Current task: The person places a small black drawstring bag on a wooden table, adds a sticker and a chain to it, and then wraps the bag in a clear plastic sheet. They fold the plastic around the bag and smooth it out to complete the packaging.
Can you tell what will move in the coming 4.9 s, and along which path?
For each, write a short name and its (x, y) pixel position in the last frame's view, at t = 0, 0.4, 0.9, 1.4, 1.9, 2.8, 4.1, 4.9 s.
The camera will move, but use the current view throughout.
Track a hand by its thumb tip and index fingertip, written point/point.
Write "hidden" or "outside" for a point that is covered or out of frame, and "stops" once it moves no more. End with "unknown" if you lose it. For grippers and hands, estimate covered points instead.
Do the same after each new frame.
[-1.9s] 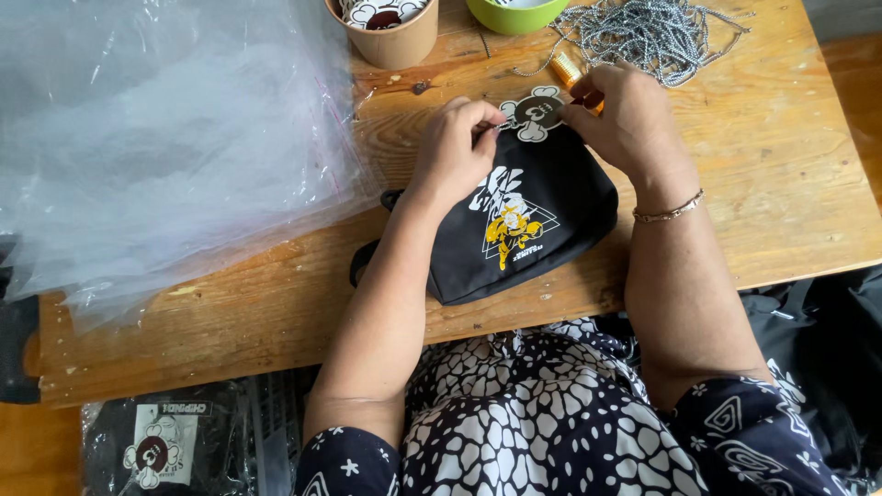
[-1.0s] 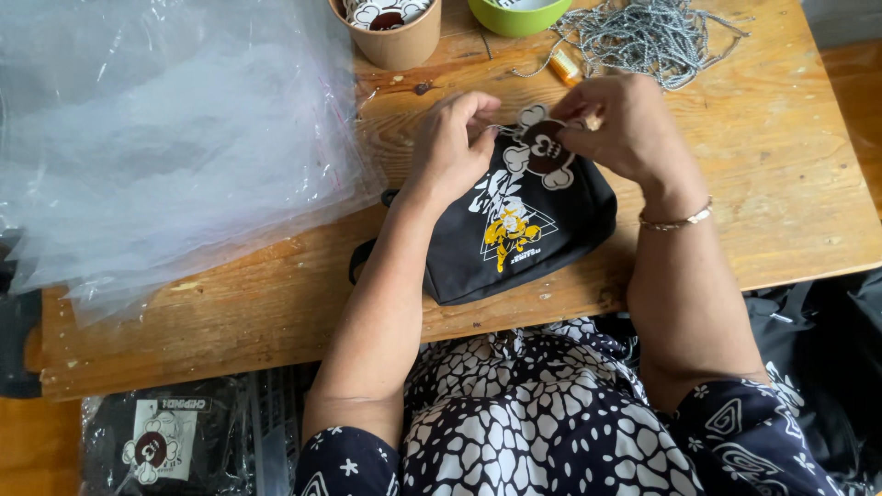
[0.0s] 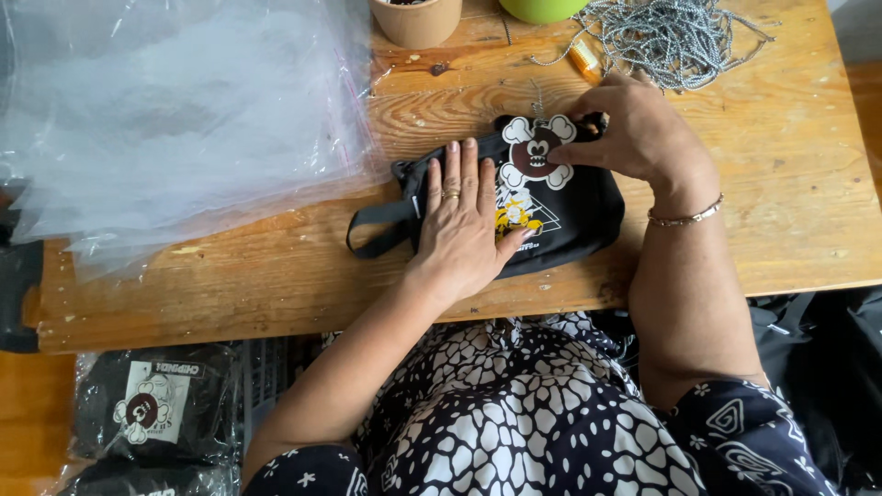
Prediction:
black printed pouch: (515, 204) (523, 204) (526, 202) (533, 200) (522, 200) (530, 199) (533, 178) (528, 183)
skull and crossbones tag: (537, 152) (552, 162) (566, 159) (572, 177) (565, 196) (583, 210) (588, 199) (577, 208)
left hand: (528, 228)/(487, 158) (542, 246)/(513, 163) (540, 248)/(515, 175) (500, 216)/(495, 168) (508, 185)/(465, 132) (489, 117)/(472, 82) (484, 94)/(506, 100) (478, 109)/(495, 70)
right hand: (556, 161)/(564, 116) (566, 138)/(568, 127) (573, 137)/(585, 117) (575, 182)/(582, 145) (547, 161)/(553, 133) (524, 118)/(535, 103) (547, 102)/(553, 88) (539, 95)/(544, 84)

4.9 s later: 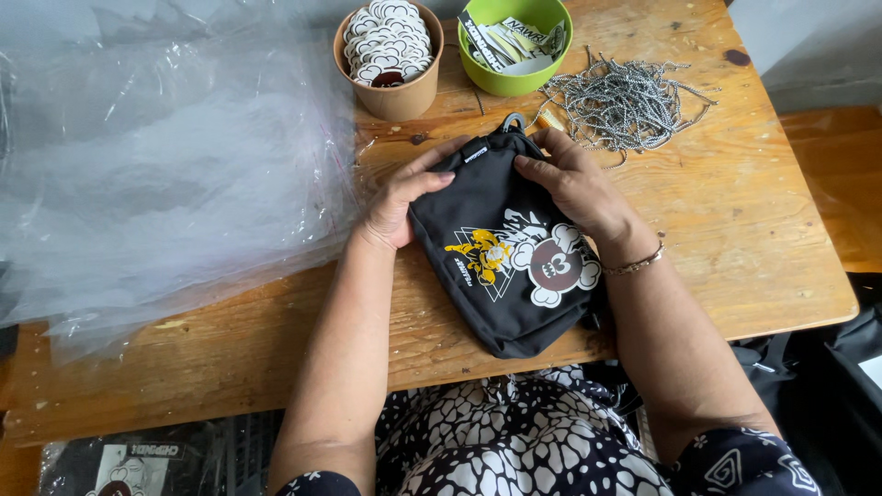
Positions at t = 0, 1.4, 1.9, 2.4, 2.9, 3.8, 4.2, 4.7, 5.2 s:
black printed pouch: (507, 242) (484, 238) (467, 235) (457, 221) stops
skull and crossbones tag: (555, 265) (518, 263) (504, 260) (494, 247) stops
rectangular lettered sticker: hidden hidden hidden hidden hidden (508, 31) (457, 144) (446, 159) (459, 176)
left hand: (455, 179)/(469, 142) (499, 191)/(482, 147) (492, 166)/(480, 121) (497, 165)/(483, 120) (491, 149)/(478, 113) (464, 124)/(467, 113) (441, 120)/(450, 119) (449, 174)/(450, 168) (453, 202)/(457, 187)
right hand: (511, 162)/(514, 151) (516, 173)/(522, 155) (516, 170)/(513, 155) (502, 68)/(510, 80) (496, 64)/(487, 67) (508, 54)/(515, 69) (480, 176)/(474, 171) (472, 136)/(457, 105) (471, 145)/(470, 171)

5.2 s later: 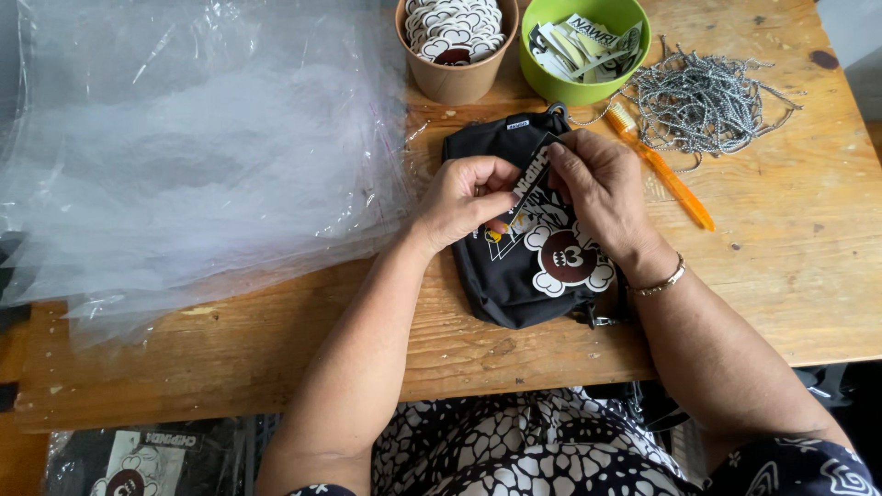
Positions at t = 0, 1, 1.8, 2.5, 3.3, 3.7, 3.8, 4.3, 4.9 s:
black printed pouch: (525, 223) (530, 220) (547, 232) stops
rectangular lettered sticker: (532, 174) (512, 211) (502, 204) (492, 199) stops
left hand: (521, 202)/(526, 185) (475, 187)/(451, 156) (489, 200)/(462, 162) (491, 191)/(466, 157) (485, 187)/(468, 164) (487, 186)/(468, 166) (490, 184)/(471, 171) (500, 181)/(463, 165) (437, 139)/(414, 129)
right hand: (553, 140)/(546, 169) (516, 183)/(513, 161) (513, 213)/(497, 176) (515, 223)/(514, 214) (500, 237)/(495, 216) (519, 210)/(513, 198) (546, 177)/(542, 167) (564, 159)/(560, 153) (556, 162)/(553, 157)

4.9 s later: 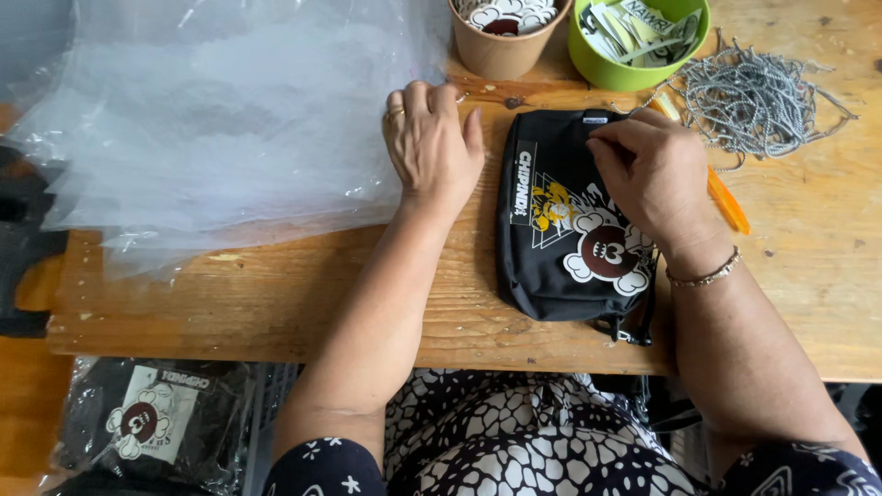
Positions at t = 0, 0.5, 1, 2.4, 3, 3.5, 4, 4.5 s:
black printed pouch: (576, 215) (576, 215) (576, 215) (573, 217) (626, 210) (634, 209) (641, 205) (670, 193)
skull and crossbones tag: (608, 252) (608, 252) (608, 252) (605, 253) (670, 245) (680, 242) (688, 236) (715, 235)
rectangular lettered sticker: (522, 183) (522, 183) (522, 183) (518, 184) (561, 189) (566, 190) (571, 186) (596, 172)
clear plastic bag: (269, 117) (259, 117) (255, 119) (331, 159) (343, 169) (311, 206) stops
left hand: (475, 110)/(454, 97) (387, 105)/(388, 97) (379, 108)/(377, 106) (491, 111)/(486, 120) (501, 144)/(510, 149) (490, 120)/(491, 120) (513, 156)/(511, 144) (511, 157)/(523, 137)
right hand: (595, 144)/(593, 138) (598, 143)/(596, 138) (589, 152)/(585, 146) (600, 182)/(651, 160) (659, 159)/(668, 123) (665, 152)/(665, 119) (674, 148)/(672, 129) (712, 137)/(711, 105)

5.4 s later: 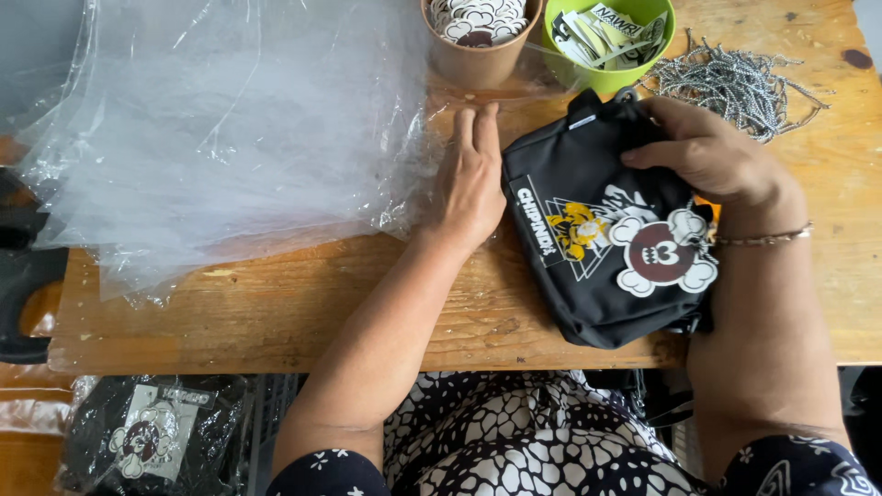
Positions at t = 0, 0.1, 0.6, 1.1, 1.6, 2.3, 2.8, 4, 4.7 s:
black printed pouch: (606, 220) (605, 219) (594, 198) (580, 186) (565, 178) (543, 184) (534, 186) (520, 199) (524, 202)
skull and crossbones tag: (663, 254) (660, 250) (634, 229) (604, 218) (588, 213) (564, 228) (555, 231) (534, 246) (540, 256)
rectangular lettered sticker: (535, 222) (533, 222) (523, 187) (514, 155) (506, 143) hidden hidden (466, 168) (470, 178)
clear plastic bag: (296, 218) (297, 218) (308, 215) (315, 211) (320, 207) (320, 202) (323, 201) (322, 210) (320, 211)
left hand: (478, 167)/(493, 105) (477, 181)/(505, 109) (499, 226)/(541, 130) (497, 235)/(513, 193) (535, 225)/(535, 232) (510, 130)/(509, 139) (563, 136)/(508, 71) (553, 142)/(532, 84) (558, 143)/(538, 81)
right hand: (626, 160)/(608, 126) (618, 162)/(600, 132) (618, 139)/(614, 112) (612, 133)/(617, 108) (605, 119)/(621, 97) (584, 147)/(590, 115) (580, 152)/(587, 116) (563, 152)/(570, 128) (575, 165)/(579, 119)

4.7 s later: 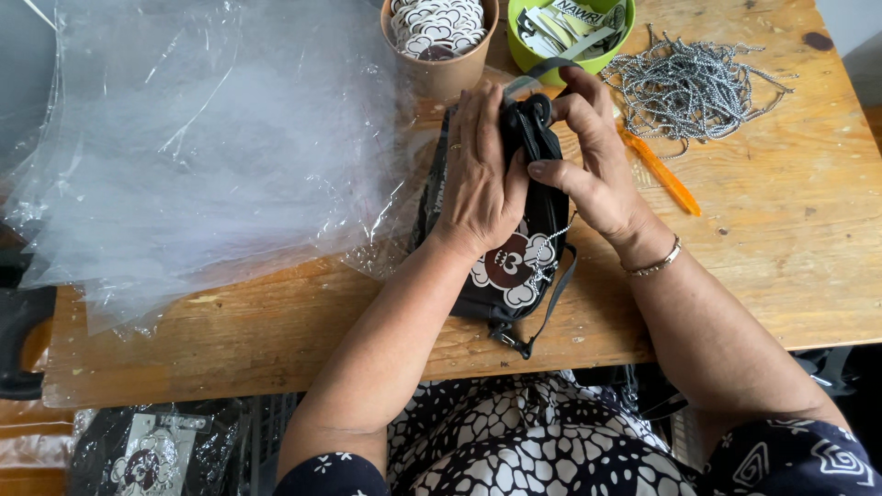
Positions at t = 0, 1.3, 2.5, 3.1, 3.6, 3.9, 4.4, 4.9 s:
black printed pouch: (493, 209) (489, 211) (522, 192) (535, 181) (543, 180) (528, 181) (520, 171) (516, 158)
skull and crossbones tag: (513, 262) (511, 258) (546, 236) (555, 225) (568, 224) (557, 221) (534, 219) (521, 211)
rectangular lettered sticker: (438, 190) (439, 179) (471, 168) (482, 154) (485, 158) (476, 157) (472, 148) (471, 139)
clear plastic bag: (292, 234) (293, 235) (315, 219) (328, 220) (328, 220) (320, 220) (320, 217) (323, 213)
left hand: (521, 150)/(495, 91) (512, 136)/(495, 92) (448, 258)/(445, 254) (443, 270)/(449, 273) (434, 271)/(437, 263) (440, 279)/(439, 269) (439, 276)/(437, 274) (461, 276)/(459, 280)
right hand: (538, 171)/(539, 125) (526, 158)/(526, 121) (573, 130)/(582, 83) (595, 121)/(607, 70) (603, 114)/(611, 61) (592, 119)/(602, 72) (589, 117)/(606, 72) (591, 115)/(612, 76)

